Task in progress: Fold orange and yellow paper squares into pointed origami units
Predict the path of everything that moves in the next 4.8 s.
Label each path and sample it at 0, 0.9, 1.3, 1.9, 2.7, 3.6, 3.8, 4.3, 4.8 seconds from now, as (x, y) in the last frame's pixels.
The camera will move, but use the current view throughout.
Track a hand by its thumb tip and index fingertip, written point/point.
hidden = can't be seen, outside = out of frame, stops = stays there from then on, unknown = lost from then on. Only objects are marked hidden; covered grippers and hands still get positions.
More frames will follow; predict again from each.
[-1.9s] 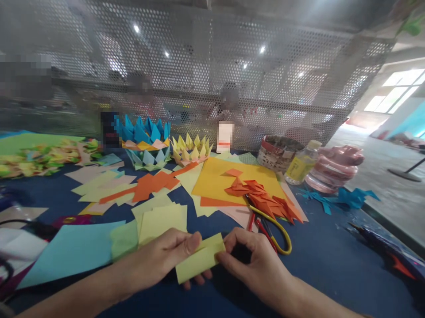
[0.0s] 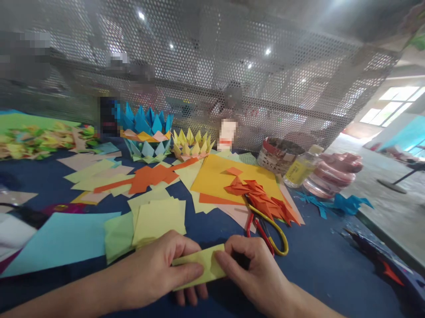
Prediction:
pale yellow paper square: (201, 266) (202, 265) (203, 266) (197, 259) (200, 270) (200, 267) (204, 261) (211, 247) (214, 244)
left hand: (218, 271)/(204, 287) (203, 286)/(196, 289) (203, 289)/(197, 298) (197, 277)/(190, 286) (200, 289)/(189, 306) (197, 287)/(190, 300) (196, 278)/(187, 291) (192, 264)/(182, 275) (199, 265)/(194, 255)
right hand: (216, 253)/(230, 273) (215, 251)/(224, 270) (201, 286)/(205, 296) (218, 273)/(226, 279) (208, 278)/(211, 301) (208, 274)/(211, 296) (213, 267)/(221, 289) (219, 250)/(225, 272) (222, 246)/(228, 266)

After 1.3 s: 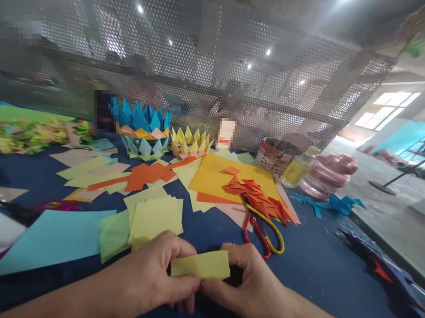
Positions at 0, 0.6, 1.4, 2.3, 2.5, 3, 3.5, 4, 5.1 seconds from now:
pale yellow paper square: (201, 265) (194, 258) (197, 269) (197, 266) (201, 260) (208, 246) (212, 243) (201, 262) (213, 237)
left hand: (200, 288)/(194, 297) (194, 277)/(186, 285) (197, 288)/(186, 305) (193, 286)/(187, 299) (193, 277)/(183, 290) (189, 263)/(179, 274) (196, 264)/(191, 254) (198, 276)/(177, 279) (194, 228)/(189, 233)
right hand: (198, 285)/(202, 295) (215, 272)/(223, 278) (205, 277)/(208, 300) (205, 273)/(207, 295) (210, 266)/(218, 288) (216, 249)/(222, 271) (219, 245)/(225, 265) (209, 264)/(217, 289) (220, 237)/(225, 255)

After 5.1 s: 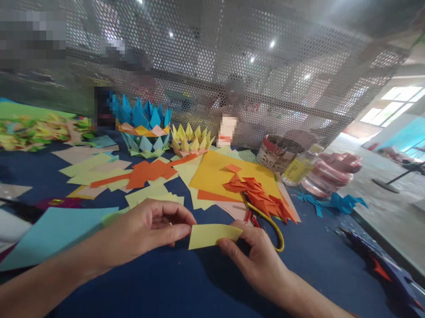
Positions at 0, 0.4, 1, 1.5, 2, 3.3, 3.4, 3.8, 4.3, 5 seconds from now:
pale yellow paper square: (213, 235) (210, 238) (200, 252) (199, 248) (203, 247) (201, 238) (201, 237) (201, 239) (202, 240) (203, 243)
left hand: (194, 226)/(190, 230) (195, 236)/(196, 230) (193, 246)/(203, 220) (180, 248)/(198, 213) (177, 269)/(201, 276) (193, 264)/(203, 267) (196, 263)/(206, 264) (195, 264)/(207, 269) (202, 279)/(208, 272) (177, 255)/(200, 265)
right hand: (220, 235)/(225, 252) (216, 240)/(223, 257) (211, 265)/(194, 269) (218, 255)/(209, 270) (220, 258)/(215, 270) (210, 248)/(214, 259) (210, 248)/(214, 258) (211, 248)/(214, 256) (217, 251)/(217, 249) (227, 251)/(216, 249)

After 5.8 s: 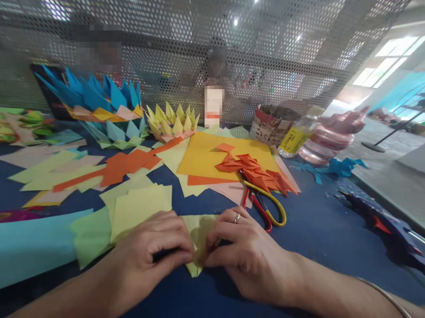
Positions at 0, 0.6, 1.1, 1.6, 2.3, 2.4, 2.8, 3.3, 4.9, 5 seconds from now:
left hand: (193, 246)/(190, 260) (194, 239)/(190, 256) (194, 237)/(194, 243) (193, 254)/(197, 261) (185, 278)/(197, 273) (186, 276)/(198, 271) unknown
right hand: (218, 245)/(201, 269) (217, 249)/(204, 271) (218, 249)/(203, 270) (219, 251)/(202, 272) (201, 248)/(208, 245) (204, 244)/(209, 246) (208, 237)/(211, 246) (207, 237)/(210, 246) (220, 230)/(213, 226) (222, 224)/(211, 218)

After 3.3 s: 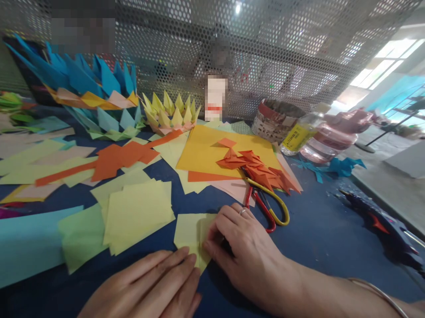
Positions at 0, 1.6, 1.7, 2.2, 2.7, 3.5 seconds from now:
pale yellow paper square: (196, 239) (199, 239) (199, 239) (198, 242) (204, 239) (204, 246)
left hand: (181, 286)/(198, 278) (190, 296)/(197, 276) (192, 294)/(198, 275) (189, 283)/(194, 274) (186, 272)/(196, 256) (162, 276)/(196, 257)
right hand: (210, 236)/(213, 246) (223, 228)/(215, 225) (224, 223)/(213, 216) (218, 217)/(209, 209) (235, 234)/(214, 240) (218, 259)/(211, 268)

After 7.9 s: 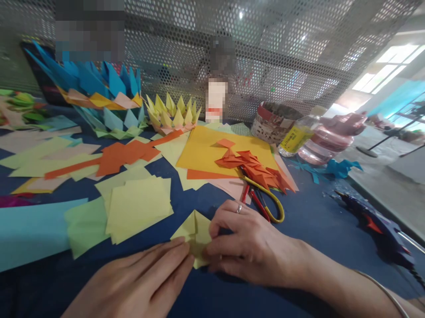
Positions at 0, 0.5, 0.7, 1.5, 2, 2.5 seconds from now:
left hand: (170, 273)/(193, 261) outside/(193, 265) outside/(192, 267) (169, 289)/(190, 269) (176, 288)/(198, 262) (171, 292)/(197, 263)
right hand: (205, 261)/(206, 259) (203, 244)/(210, 244) (197, 246)/(210, 240) (195, 243)/(207, 240) (196, 243)/(208, 239) (200, 245)/(211, 227)

